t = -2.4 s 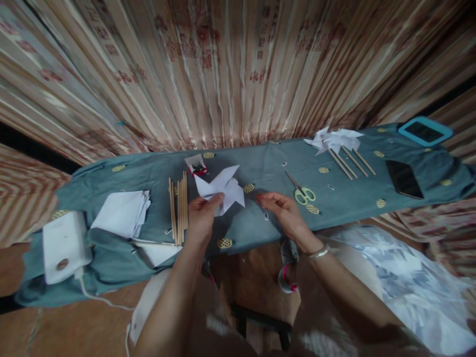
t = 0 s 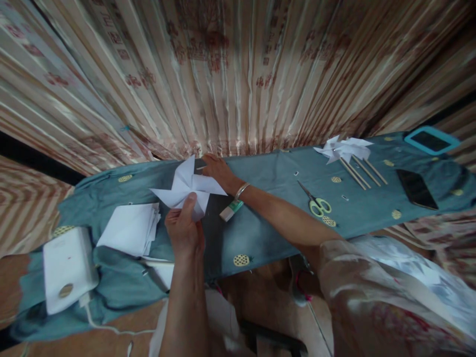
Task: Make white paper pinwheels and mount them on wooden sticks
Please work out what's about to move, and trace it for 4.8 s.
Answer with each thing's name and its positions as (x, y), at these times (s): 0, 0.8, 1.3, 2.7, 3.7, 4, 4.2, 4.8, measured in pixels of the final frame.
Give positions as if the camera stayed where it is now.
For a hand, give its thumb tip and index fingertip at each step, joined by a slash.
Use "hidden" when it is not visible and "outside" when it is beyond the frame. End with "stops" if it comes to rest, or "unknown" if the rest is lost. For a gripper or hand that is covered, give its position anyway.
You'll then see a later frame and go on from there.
white paper pinwheel: (190, 188) (247, 202) (257, 202) (273, 214) stops
left hand: (198, 191)/(194, 195) (252, 207)/(245, 205) (262, 207)/(258, 205) (280, 216)/(272, 214) stops
right hand: (202, 174)/(204, 178) (279, 219)/(278, 222) (280, 217)/(277, 218) (281, 219)/(279, 221) (280, 219)/(279, 220) (279, 220)/(279, 222) (279, 221)/(279, 223) (282, 219)/(281, 218)

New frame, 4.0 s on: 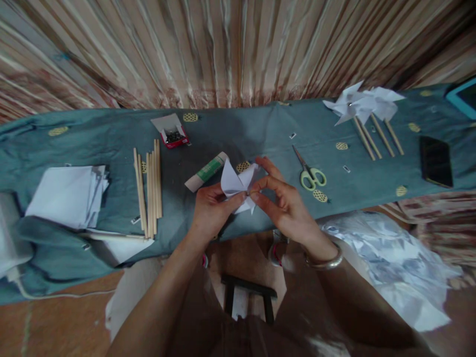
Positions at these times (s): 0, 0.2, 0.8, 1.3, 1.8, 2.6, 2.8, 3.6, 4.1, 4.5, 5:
white paper pinwheel: (242, 188) (242, 188) (244, 190) (250, 192) stops
right hand: (250, 195)/(250, 198) (251, 196)/(250, 199) (254, 194)/(254, 192) (254, 196)/(254, 196) (253, 197)/(256, 194) (252, 198)/(254, 192) (251, 199)/(254, 192) (250, 197)/(252, 191) (249, 198)/(252, 191) (250, 197)/(254, 190) (250, 197)/(253, 187)

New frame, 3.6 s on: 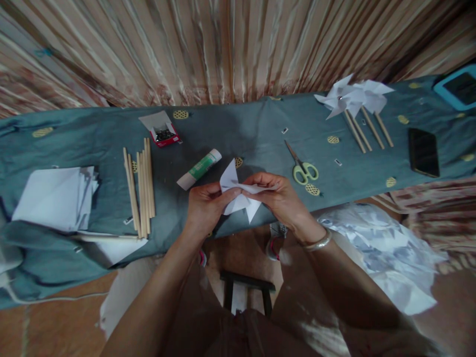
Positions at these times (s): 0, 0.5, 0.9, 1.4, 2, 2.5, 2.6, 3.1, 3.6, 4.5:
white paper pinwheel: (240, 191) (241, 191) (241, 189) (241, 188) (242, 188) (241, 188) (242, 188) (252, 186) (257, 186) (264, 183)
wooden stick: (130, 188) (130, 188) (130, 188) (130, 188) (130, 188) (130, 188) (130, 188) (130, 188) (130, 191) (119, 186)
metal thumbtack: (241, 190) (242, 190) (242, 190) (242, 190) (242, 192) (241, 191) (242, 192) (255, 186) (260, 188) (266, 184)
left hand: (242, 188)/(238, 190) (240, 189)/(236, 193) (242, 189)/(238, 188) (243, 190)/(237, 185) (245, 192)/(236, 187) (245, 192)/(236, 186) (245, 192)/(236, 184) (155, 165)/(155, 160) (123, 173)/(124, 168) (111, 168)/(105, 164)
right hand: (241, 194)/(244, 187) (241, 194)/(244, 187) (242, 193)/(245, 186) (241, 193)/(244, 183) (241, 192)/(244, 195) (241, 193)/(240, 186) (242, 193)/(241, 185) (258, 189)/(268, 187) (264, 190)/(270, 187) (268, 188)/(270, 184)

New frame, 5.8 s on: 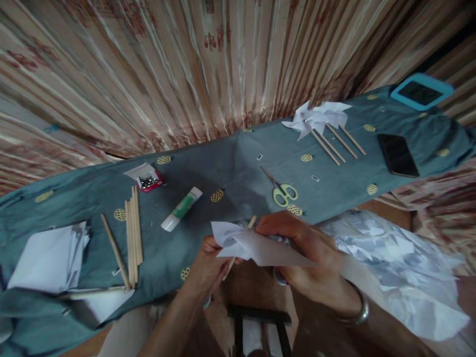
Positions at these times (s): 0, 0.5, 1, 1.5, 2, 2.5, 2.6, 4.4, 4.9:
white paper pinwheel: (254, 246) (256, 243) (256, 242) (253, 215) (246, 237) (226, 255) stops
wooden stick: (238, 252) (236, 254) (234, 256) (233, 270) (239, 304) (230, 323) (232, 321) (238, 312) (237, 316)
metal thumbtack: hidden hidden hidden (255, 215) (246, 236) (227, 254) stops
right hand: (270, 246)/(261, 235) (267, 244)/(260, 235) (269, 242)/(259, 232) (256, 217)/(257, 214) (247, 244)/(243, 229) (228, 258)/(223, 249) (229, 256)/(224, 248) unknown

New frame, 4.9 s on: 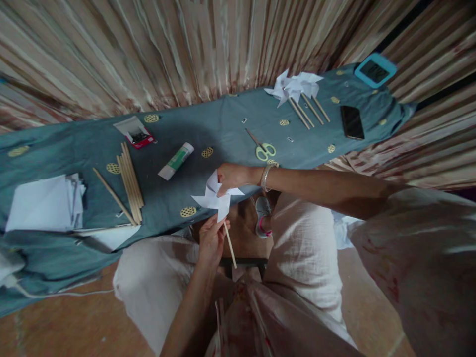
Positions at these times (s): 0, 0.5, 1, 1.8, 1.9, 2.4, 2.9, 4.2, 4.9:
white paper pinwheel: (218, 197) (214, 174) (198, 121) (203, 118) (207, 120) (217, 123) (216, 122) (214, 121) (226, 127)
wooden stick: (227, 234) (221, 221) (207, 169) (208, 162) (210, 163) (215, 166) (214, 165) (214, 164) (217, 168)
metal thumbtack: (218, 195) (214, 174) (199, 121) (203, 118) (208, 120) (218, 123) (216, 122) (214, 121) (226, 127)
left hand: (228, 217)/(223, 214) (225, 201)/(219, 200) (210, 148)/(203, 150) (210, 152)/(208, 156) (213, 154)/(210, 157) (220, 158)/(216, 160) (218, 158)/(214, 160) (218, 158)/(215, 159) (222, 162)/(219, 164)
right hand: (218, 197)/(217, 194) (218, 160)/(222, 162) (206, 181)/(213, 188) (215, 159)/(222, 172) (231, 138)/(234, 150) (236, 125)/(237, 130) (233, 127)/(234, 137) (218, 140)/(221, 152) (244, 114)/(240, 127)

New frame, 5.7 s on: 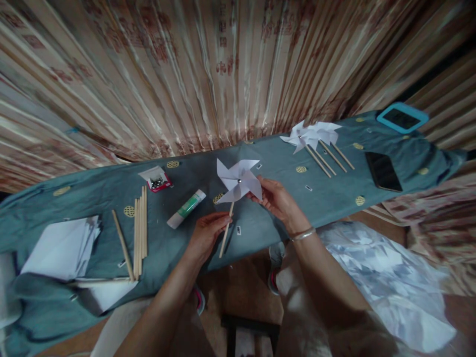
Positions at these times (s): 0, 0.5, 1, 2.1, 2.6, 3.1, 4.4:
right hand: (253, 178)/(250, 186) (253, 178)/(249, 187) (248, 184)/(249, 190) (268, 176)/(267, 183) (255, 179)/(255, 183) (251, 184)/(253, 189) (241, 196)/(239, 200)

